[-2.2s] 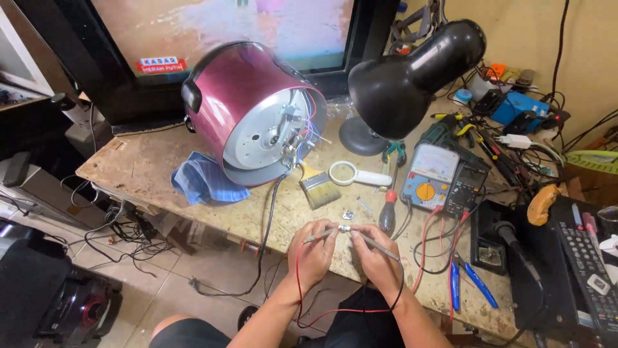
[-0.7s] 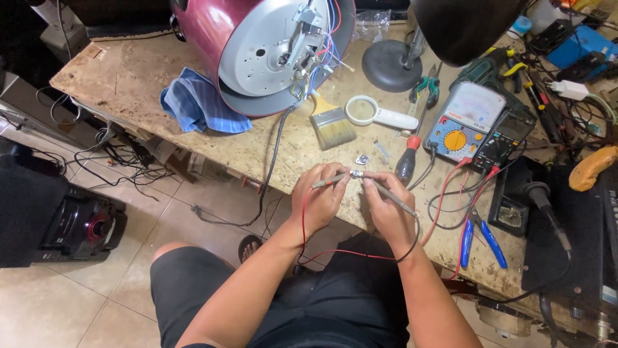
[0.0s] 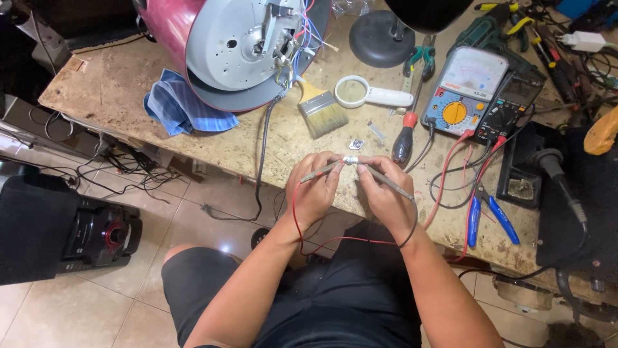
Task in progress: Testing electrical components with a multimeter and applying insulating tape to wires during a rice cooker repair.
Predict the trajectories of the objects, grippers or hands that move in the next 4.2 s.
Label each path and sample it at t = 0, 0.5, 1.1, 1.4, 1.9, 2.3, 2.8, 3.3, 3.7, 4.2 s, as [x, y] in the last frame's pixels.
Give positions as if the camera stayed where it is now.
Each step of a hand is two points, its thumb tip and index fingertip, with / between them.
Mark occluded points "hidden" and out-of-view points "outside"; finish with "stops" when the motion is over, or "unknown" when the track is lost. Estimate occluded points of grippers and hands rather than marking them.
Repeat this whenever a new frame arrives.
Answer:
multimeter probe with red lead: [319, 172] [319, 173] [333, 175] [396, 108] [379, 108] [375, 111] [359, 115] [333, 104] [328, 95] [316, 96]
multimeter probe with black lead: [387, 182] [388, 181] [359, 200] [405, 137] [390, 138] [387, 137] [355, 139] [324, 129] [317, 124] [313, 127]
maroon rice cooker: [237, 39] [237, 39] [237, 39] [237, 39] [237, 39] [237, 39] outside [208, 17] [191, 22] [193, 23]
left hand: [344, 167]/[337, 159] [343, 166]/[338, 160] [340, 162]/[340, 154] [398, 269]/[413, 264] unknown
right hand: [361, 167]/[360, 163] [363, 163]/[362, 161] [333, 176]/[329, 165] [385, 100]/[382, 96] [371, 106]/[370, 102] [368, 109]/[364, 105] [336, 131]/[343, 123] [301, 133]/[329, 111] [301, 126]/[322, 106] [325, 129]/[312, 116]

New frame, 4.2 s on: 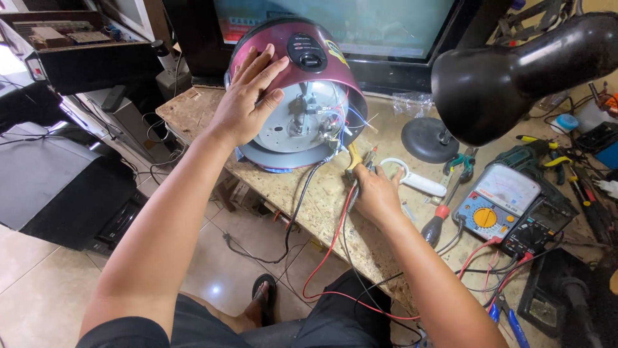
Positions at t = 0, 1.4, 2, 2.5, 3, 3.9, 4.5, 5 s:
multimeter probe with red lead: [365, 166] [417, 180] [420, 180] [425, 184] [436, 182] [422, 183] stops
multimeter probe with black lead: [355, 190] [403, 201] [405, 205] [418, 199] [436, 200] [424, 199] stops
right hand: [365, 195]/[357, 181] [386, 188]/[402, 184] [388, 186]/[405, 186] [404, 173]/[414, 179] [429, 168]/[421, 176] [413, 169]/[407, 177] stops

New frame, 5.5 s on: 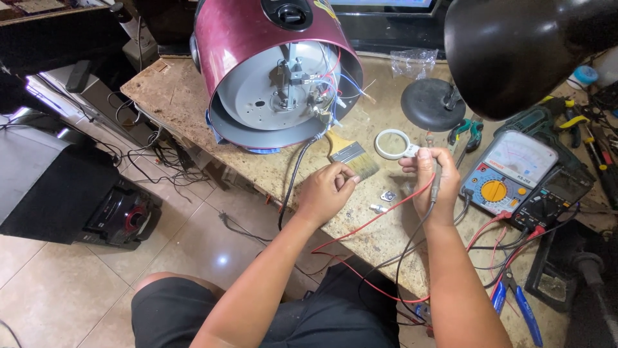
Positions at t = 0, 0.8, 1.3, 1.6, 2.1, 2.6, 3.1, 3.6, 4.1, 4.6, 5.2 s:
multimeter probe with red lead: [433, 162] [434, 166] [444, 161] [442, 159] [430, 158] [428, 160] [423, 160] [423, 159] [422, 158] [420, 156] [450, 153]
multimeter probe with black lead: [436, 182] [436, 184] [449, 184] [446, 186] [438, 180] [434, 185] [428, 184] [431, 185] [429, 184] [426, 183] [456, 181]
small white and metal thermostat: [378, 208] [378, 208] [379, 209] [378, 203] [377, 193] [374, 191] [367, 193] [370, 196] [369, 185] [367, 186] [360, 184]
left hand: [354, 183]/[351, 179] [354, 183]/[351, 179] [375, 206]/[374, 199] [381, 214]/[381, 206] [376, 202]/[372, 190] [373, 194]/[373, 188] [377, 198]/[374, 186] [378, 200]/[374, 186] [372, 188]/[373, 175] [370, 189]/[368, 176] [363, 185]/[365, 175]
right hand: [424, 148]/[415, 156] [424, 149]/[416, 155] [440, 147]/[425, 156] [438, 148]/[422, 156] [426, 151]/[417, 157] [420, 153]/[415, 157] [413, 151]/[407, 160] [415, 153]/[413, 159] [413, 152]/[412, 159] [411, 152]/[409, 158] [450, 145]/[435, 151]

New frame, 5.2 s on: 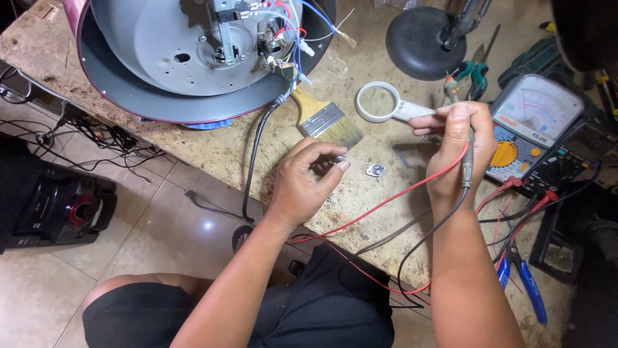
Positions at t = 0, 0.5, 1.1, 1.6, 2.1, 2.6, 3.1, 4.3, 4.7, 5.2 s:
multimeter probe with red lead: [461, 116] hidden hidden hidden [477, 179] [486, 188] hidden hidden [532, 234] [511, 185]
multimeter probe with black lead: [468, 155] [516, 159] [543, 182] [586, 200] [447, 197] [455, 196] [497, 194] [487, 199] [468, 213] [449, 194]
small metal flanged thermostat: [376, 170] [376, 170] [376, 170] [376, 170] [374, 172] [378, 162] [390, 145] [378, 147] [375, 157] hidden
left hand: [344, 165]/[345, 152] [346, 167]/[338, 158] [348, 175]/[345, 160] [348, 172]/[342, 156] [348, 173]/[340, 161] [350, 174]/[345, 161] [351, 174]/[352, 155] [357, 176]/[348, 157] [355, 175]/[345, 159] [351, 173]/[346, 156]
right hand: [463, 106]/[438, 113] [465, 104]/[440, 114] [454, 106]/[432, 117] [448, 109]/[429, 120] [373, 186]/[388, 161] [376, 175]/[393, 156] [391, 156]/[404, 137] [376, 159]/[389, 140] [370, 173]/[382, 150] [388, 175]/[375, 141]

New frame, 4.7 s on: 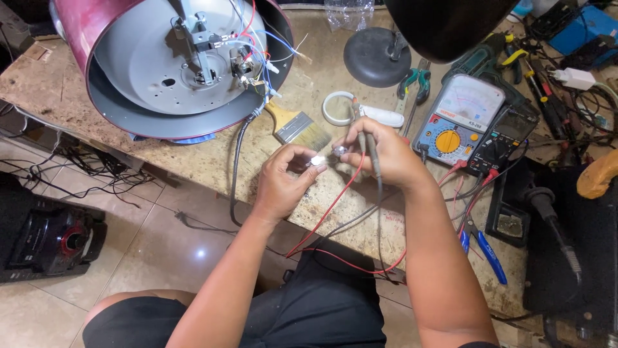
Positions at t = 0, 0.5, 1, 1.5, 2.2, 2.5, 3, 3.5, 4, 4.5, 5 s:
multimeter probe with red lead: [360, 133] [403, 138] [442, 147] [434, 159] [306, 191] stops
multimeter probe with black lead: [374, 158] [384, 161] [409, 172] [410, 185] [335, 185] stops
white magnifying glass: [360, 113] [360, 113] [360, 113] [360, 113] [359, 122] [360, 119] [362, 123] [344, 132] [336, 147] stops
left hand: [325, 167]/[315, 155] [322, 167]/[316, 153] [326, 172]/[314, 159] [316, 164]/[312, 152] [324, 169]/[324, 160] [323, 171]/[323, 159] [323, 162]/[321, 147] [313, 136]/[310, 122] [315, 137]/[312, 119] [317, 140]/[311, 115] [321, 142]/[316, 115]
right hand: [337, 164]/[344, 144] [356, 167]/[341, 139] [360, 170]/[341, 142] [351, 148]/[337, 129] [361, 135]/[366, 112] [364, 131]/[367, 110] [356, 135]/[368, 115] [347, 152]/[349, 126] [341, 163]/[338, 139] stops

